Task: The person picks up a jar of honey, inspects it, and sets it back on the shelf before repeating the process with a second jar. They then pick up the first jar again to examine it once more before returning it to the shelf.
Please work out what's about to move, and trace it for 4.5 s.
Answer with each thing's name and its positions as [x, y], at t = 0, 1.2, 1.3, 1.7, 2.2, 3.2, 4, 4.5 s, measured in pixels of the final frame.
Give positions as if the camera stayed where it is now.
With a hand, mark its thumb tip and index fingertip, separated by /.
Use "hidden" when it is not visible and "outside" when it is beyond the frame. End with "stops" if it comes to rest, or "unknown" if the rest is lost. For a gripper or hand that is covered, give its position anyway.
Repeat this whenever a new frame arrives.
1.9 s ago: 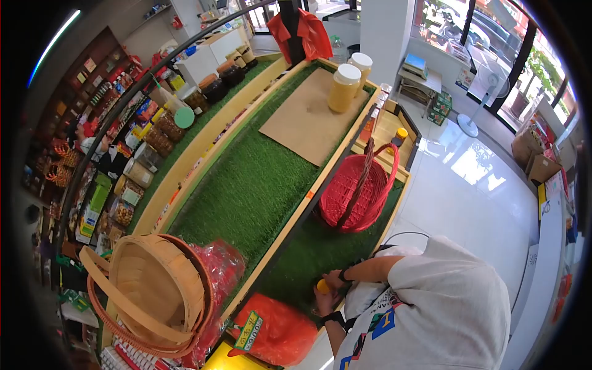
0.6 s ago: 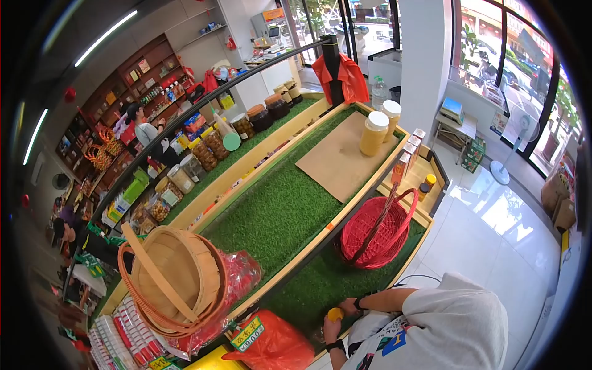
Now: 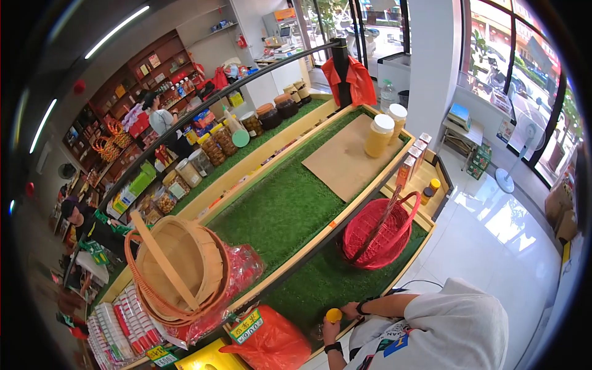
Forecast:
square honey jar with black lid: [316, 332] [316, 332] [316, 332] [316, 332] [316, 332] [319, 329] [307, 327] [366, 302]
left hand: [338, 320]/[329, 317] [348, 326]/[332, 315] [350, 327]/[331, 315] [346, 330]/[329, 314] [338, 325]/[324, 309] [334, 330]/[307, 331] [317, 334]/[305, 317] [360, 317]/[356, 271]
right hand: [348, 318]/[341, 314] [353, 323]/[343, 305] [364, 319]/[357, 304] [400, 334]/[398, 333] [411, 357]/[413, 356] [400, 330]/[396, 326] [404, 323]/[401, 324] [396, 284]/[376, 290]

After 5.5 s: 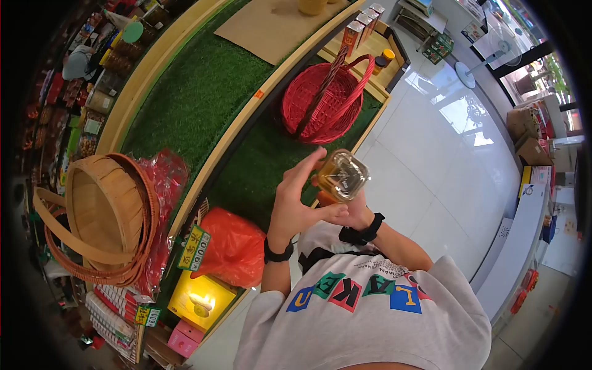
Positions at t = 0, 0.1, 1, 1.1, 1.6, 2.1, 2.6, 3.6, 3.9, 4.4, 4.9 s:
square honey jar with black lid: [340, 177] [349, 176] [447, 161] [459, 161] [476, 165] [484, 151] [476, 106] [455, 45] [453, 41] [450, 33] [442, 39]
left hand: [344, 207]/[322, 150] [347, 204]/[331, 154] [460, 182]/[453, 146] [470, 184]/[465, 147] [488, 187]/[486, 147] [495, 167]/[493, 129] [490, 114]/[481, 85] [454, 54]/[436, 31] [456, 55]/[441, 33] [454, 40]/[441, 23] [448, 45]/[436, 33]
right hand: [349, 165]/[324, 170] [350, 164]/[328, 171] [450, 150]/[430, 156] [454, 154]/[445, 161] [473, 159]/[468, 165] [478, 136]/[474, 136] [473, 100]/[465, 104] [466, 43]/[460, 35] [459, 42]/[455, 32] [455, 37]/[444, 25] [447, 40]/[436, 36]

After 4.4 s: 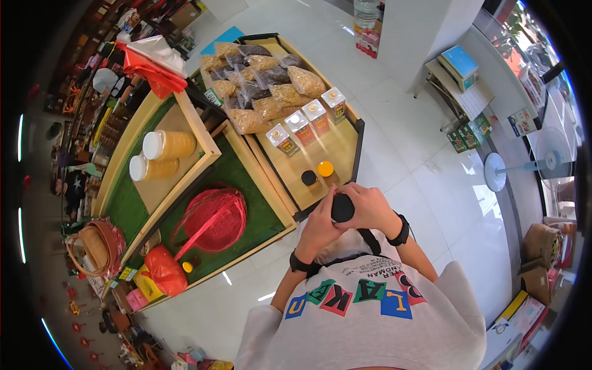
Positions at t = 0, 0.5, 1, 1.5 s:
square honey jar with black lid: [340, 208] [313, 218] [299, 199] [290, 192]
left hand: [346, 220]/[335, 186] [324, 227]/[309, 204] [305, 207]/[295, 187] [297, 199]/[288, 186]
right hand: [338, 223]/[339, 190] [336, 214]/[332, 197] [308, 205]/[308, 199] [292, 202]/[296, 189]

